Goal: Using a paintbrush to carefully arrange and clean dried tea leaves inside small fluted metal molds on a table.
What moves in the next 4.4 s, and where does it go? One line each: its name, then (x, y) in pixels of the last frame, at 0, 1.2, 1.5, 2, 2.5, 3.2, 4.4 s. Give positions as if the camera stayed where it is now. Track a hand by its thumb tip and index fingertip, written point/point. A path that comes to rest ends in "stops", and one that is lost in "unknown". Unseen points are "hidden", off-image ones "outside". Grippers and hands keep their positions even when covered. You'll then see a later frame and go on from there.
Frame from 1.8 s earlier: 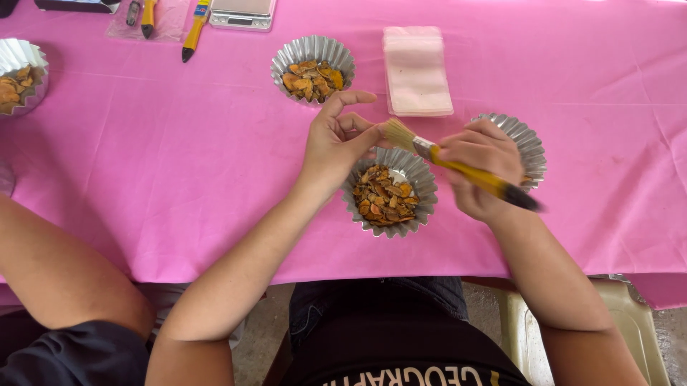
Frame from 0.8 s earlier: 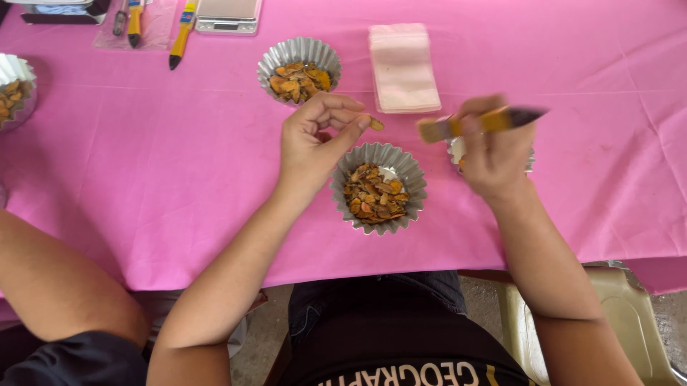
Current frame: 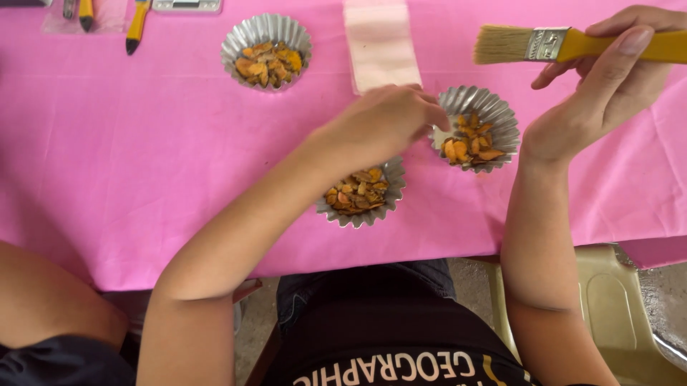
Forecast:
yellow-handled paintbrush: (601, 45) (470, 126) (463, 136) (413, 150) (414, 162) (426, 150) (450, 123)
small dried orange slice: hidden hidden (345, 175) (342, 139) (344, 140) (350, 137) (358, 144)
left hand: (430, 131)/(449, 130) (355, 181)/(363, 174) (355, 168)/(348, 166) (341, 132)/(343, 126) (342, 133)/(345, 126) (342, 133)/(347, 127) (352, 140)/(355, 138)
right hand: (641, 33)/(601, 33) (456, 127)/(445, 109) (448, 138)/(438, 121) (402, 166)/(398, 146) (407, 172)/(396, 148) (413, 162)/(402, 142) (444, 125)/(425, 113)

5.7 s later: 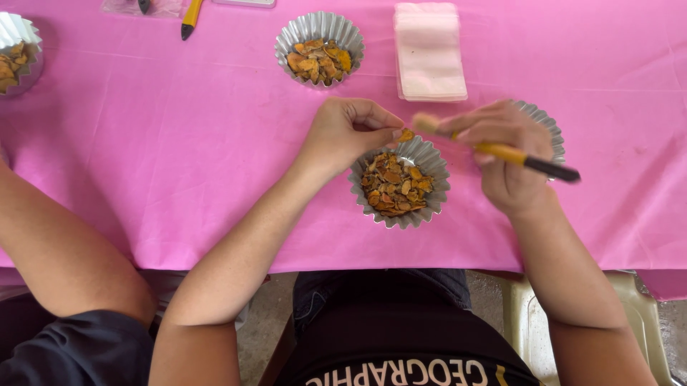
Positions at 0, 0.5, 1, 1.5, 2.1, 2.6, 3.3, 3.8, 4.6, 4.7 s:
yellow-handled paintbrush: (494, 149) (473, 160) (449, 143) (463, 127) (468, 171) (514, 108) (453, 147) (469, 135) (502, 169) (467, 158)
left hand: (397, 132)/(400, 122) (398, 137)/(399, 106) (392, 137)/(396, 111) (395, 140)/(398, 115) (396, 139)/(399, 117) (402, 136)/(397, 111) (402, 134)/(401, 92) (395, 133)/(395, 91) (402, 142)/(405, 97) (401, 142)/(406, 97)
right hand: (476, 154)/(457, 135) (459, 163)/(446, 147) (445, 156)/(437, 140) (462, 143)/(453, 128) (461, 176)/(442, 158) (510, 111)/(496, 96) (450, 156)/(439, 143) (465, 149)/(452, 135) (480, 165)/(461, 144) (461, 162)/(445, 147)

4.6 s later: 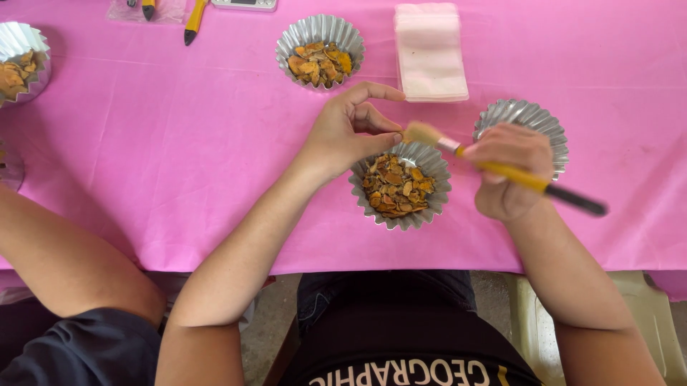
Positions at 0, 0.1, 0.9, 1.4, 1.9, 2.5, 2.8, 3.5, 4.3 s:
yellow-handled paintbrush: (502, 169) (467, 160) (460, 142) (491, 128) (502, 169) (480, 124) (469, 139) (465, 142) (477, 127)
right hand: (480, 166)/(461, 145) (461, 164)/(445, 148) (458, 152)/(440, 142) (477, 139)/(459, 123) (482, 158)/(461, 143) (467, 134)/(453, 124) (461, 152)/(444, 137) (456, 152)/(446, 143) (469, 143)/(455, 126)

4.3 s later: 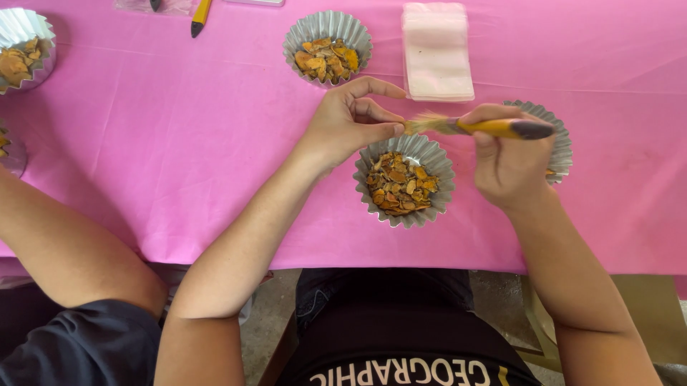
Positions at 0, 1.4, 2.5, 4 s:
yellow-handled paintbrush: (483, 127) outside (659, 104) (481, 129)
small dried orange slice: (410, 128) (452, 137) hidden hidden
left hand: (403, 134)/(406, 97) (446, 137)/(449, 111) (409, 172)/(414, 183) (410, 154)/(416, 145)
right hand: (475, 142)/(461, 125) outside/(684, 148) (677, 135)/(643, 163) (472, 141)/(462, 126)

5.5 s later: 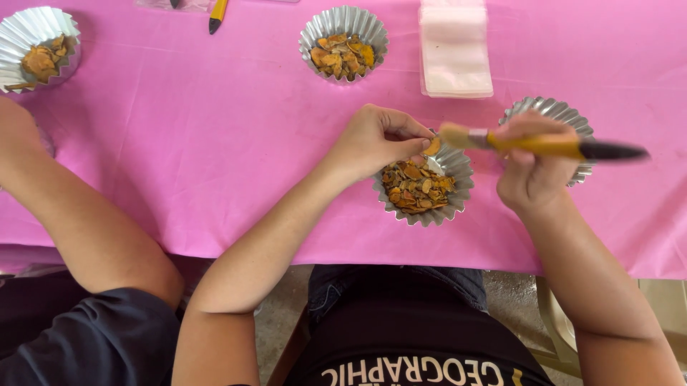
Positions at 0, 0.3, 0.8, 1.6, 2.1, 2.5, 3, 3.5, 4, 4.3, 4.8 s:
yellow-handled paintbrush: (539, 144) (523, 127) (484, 144) (513, 129) (594, 119) (602, 142) (539, 142) (489, 156) (479, 145) (483, 154) (502, 161)
small dried orange slice: (432, 146) (431, 147) (432, 144) (431, 148) (442, 137) (438, 132) (433, 125) (426, 124) (421, 115) (425, 122) (424, 122)
left hand: (429, 144)/(434, 142) (425, 145)/(431, 138) (425, 144)/(430, 137) (429, 145)/(434, 139) (423, 147)/(434, 146) (434, 136)/(443, 126) (424, 125)/(429, 115) (425, 132)/(428, 89) (414, 118)/(411, 76) (422, 127)/(424, 83) (418, 125)/(418, 83)
right hand: (515, 147)/(494, 133) (504, 142)/(486, 124) (474, 153)/(461, 139) (506, 137)/(491, 122) (576, 118)/(557, 104) (583, 146)/(569, 123) (511, 158)/(496, 129) (475, 160)/(467, 139) (471, 154)/(464, 139) (472, 161)/(465, 142) (478, 165)/(471, 154)

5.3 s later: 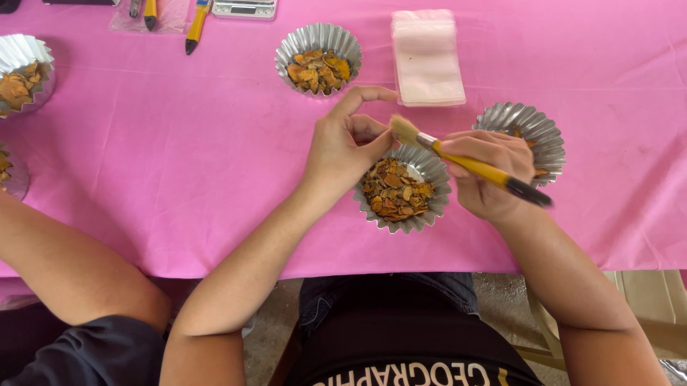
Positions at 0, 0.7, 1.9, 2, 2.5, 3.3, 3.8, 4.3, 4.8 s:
yellow-handled paintbrush: (468, 162) (483, 171) (469, 168) (453, 161) (479, 167) (481, 183) (459, 164) (479, 173) (462, 160)
right hand: (454, 169)/(445, 146) (465, 175)/(449, 149) (455, 179)/(444, 152) (445, 173)/(438, 157) (456, 173)/(451, 155) (459, 190)/(450, 159) (451, 182)/(443, 156) (460, 184)/(446, 156) (453, 176)/(443, 155)

